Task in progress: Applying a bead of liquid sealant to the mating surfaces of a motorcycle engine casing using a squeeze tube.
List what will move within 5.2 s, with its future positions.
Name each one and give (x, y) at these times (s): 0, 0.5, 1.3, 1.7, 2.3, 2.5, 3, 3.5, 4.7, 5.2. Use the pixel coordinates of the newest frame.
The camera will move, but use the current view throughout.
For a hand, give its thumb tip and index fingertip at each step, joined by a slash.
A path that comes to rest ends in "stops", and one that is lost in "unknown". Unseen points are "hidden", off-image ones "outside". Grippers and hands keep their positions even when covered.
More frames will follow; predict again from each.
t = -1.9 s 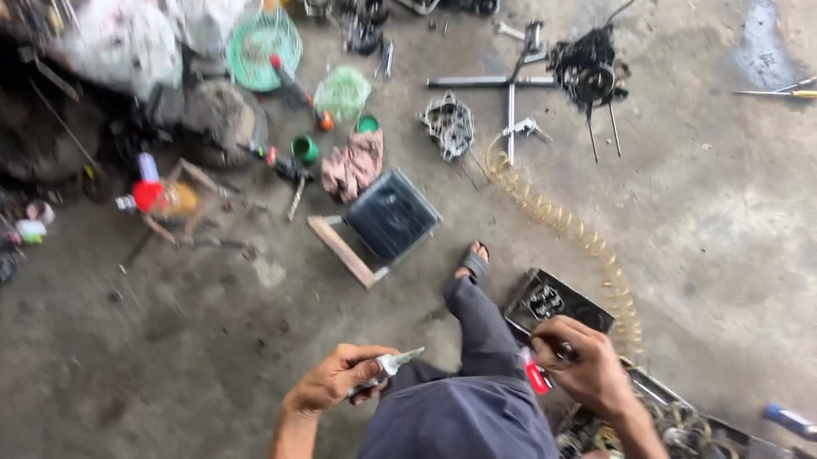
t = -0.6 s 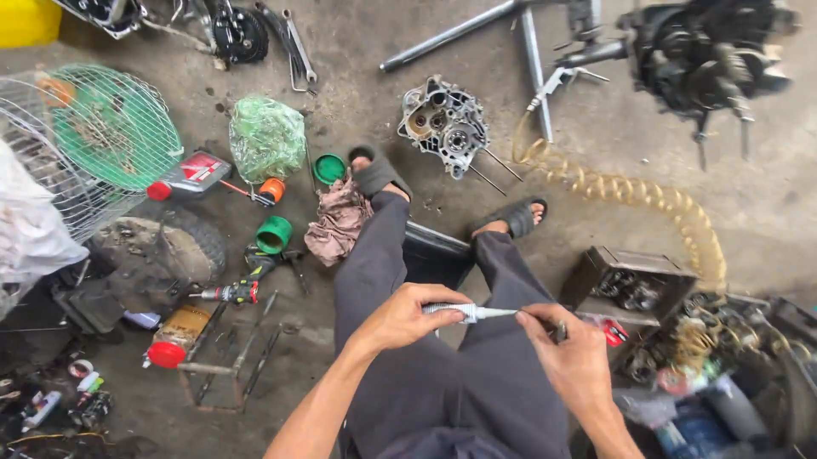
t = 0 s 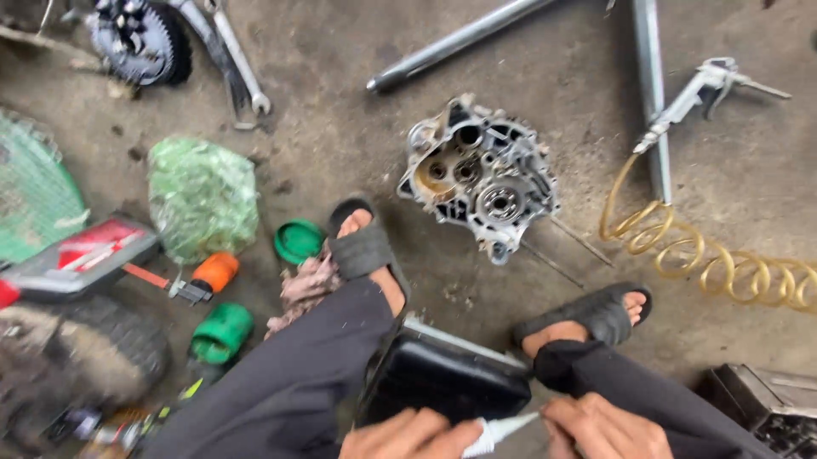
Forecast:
white sealant tube with nozzle: (475, 440) outside outside outside outside outside outside outside outside (371, 389)
left hand: (456, 431)/(480, 425) outside outside outside (492, 455)/(516, 419) (495, 454)/(515, 413) unknown
right hand: (553, 405)/(546, 408) outside outside outside outside outside outside outside outside unknown

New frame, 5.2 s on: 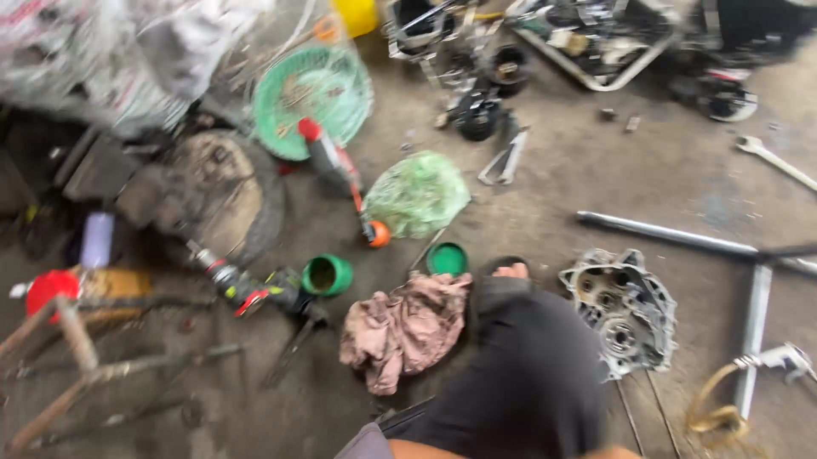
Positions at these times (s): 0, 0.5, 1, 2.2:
white sealant tube with nozzle: (453, 379) (379, 315) (438, 272) (379, 268)
small crumpled silver tube: (651, 458) (548, 336) (492, 270) (567, 270)
pink rag: (402, 328) (417, 314) (462, 315) (418, 293)
left hand: (627, 423)/(630, 407) (379, 331)/(375, 321) (465, 279)/(455, 278) (392, 276)/(381, 271)

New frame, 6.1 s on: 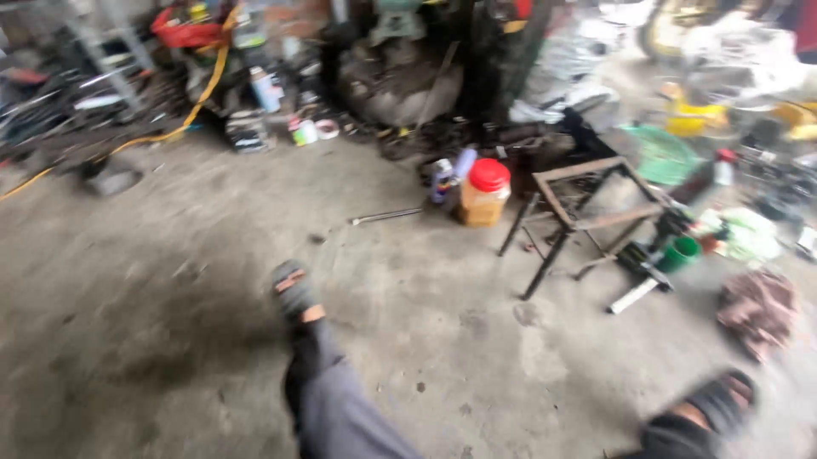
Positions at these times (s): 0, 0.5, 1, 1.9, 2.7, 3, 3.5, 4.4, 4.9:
white sealant tube with nozzle: hidden (506, 361) (399, 281) hidden (196, 13) (83, 33) (124, 75) (73, 38) (64, 28)
large metal shears: hidden hidden hidden hidden hidden hidden (42, 104) (31, 102) (106, 92)

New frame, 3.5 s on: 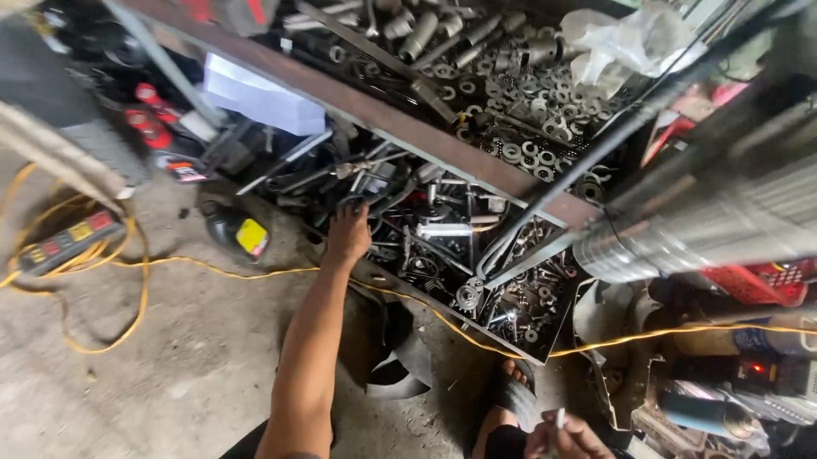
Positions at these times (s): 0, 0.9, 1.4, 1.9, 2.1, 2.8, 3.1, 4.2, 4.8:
white sealant tube with nozzle: (551, 444) (547, 425) (565, 451) (562, 434) (561, 428) (558, 403) (551, 435) hidden hidden
large metal shears: (368, 207) (367, 300) (484, 385) (507, 401) (511, 405) (385, 209) hidden hidden hidden
left hand: (365, 227)/(366, 204) (308, 334)/(335, 283) (384, 424)/(408, 360) (400, 415)/(434, 381) (419, 424)/(437, 395) (382, 237)/(367, 227) (418, 258)/(415, 245) unknown
right hand: (575, 440)/(545, 420) (556, 380)/(538, 370) (573, 416)/(563, 386) (570, 416)/(569, 393) (559, 416)/(557, 394) (587, 418)/(574, 401) (602, 444)/(585, 424) unknown

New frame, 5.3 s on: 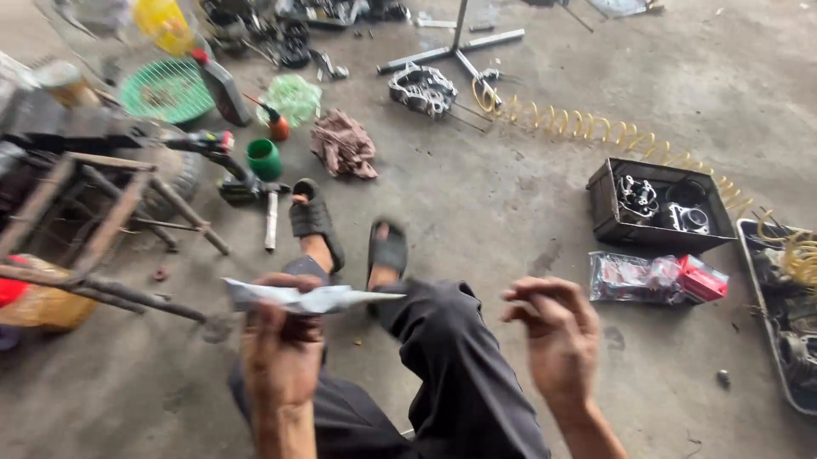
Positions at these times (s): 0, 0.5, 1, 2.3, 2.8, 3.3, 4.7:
white sealant tube with nozzle: (300, 300) (297, 171) outside hidden hidden hidden outside
silver engine casing half with studs: (423, 89) (423, 89) (423, 89) (419, 77) (418, 73) (419, 83) (447, 26)
left hand: (267, 304)/(289, 286) (268, 150)/(290, 158) outside unknown
right hand: (536, 300)/(528, 289) (560, 262)/(554, 262) (553, 142)/(551, 142) (436, 109)/(433, 107) (466, 110)/(464, 96) (451, 121)/(458, 105) (509, 74)/(507, 45)

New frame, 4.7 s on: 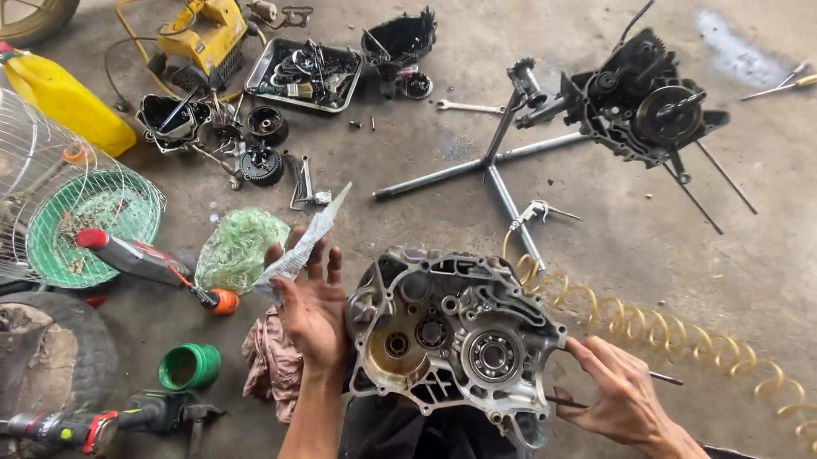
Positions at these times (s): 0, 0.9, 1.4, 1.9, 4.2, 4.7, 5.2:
white sealant tube with nozzle: (306, 242) (293, 321) (328, 299) (296, 316) (265, 362) (284, 366) (339, 363)
silver engine casing half with studs: (453, 342) (446, 310) (435, 282) (453, 303) (436, 307) (448, 308) (453, 310)
left hand: (279, 279)/(274, 245) (255, 348)/(249, 319) (301, 306)/(318, 297) (256, 331)/(271, 309) (240, 355)/(269, 399) (279, 352)/(254, 349) (298, 384)/(315, 358)
right hand: (562, 391)/(567, 338) (549, 391)/(560, 329) (531, 381)/(565, 307) (353, 362)/(369, 285) (465, 322)/(479, 284) (532, 357)/(533, 342) (510, 384)/(517, 394)

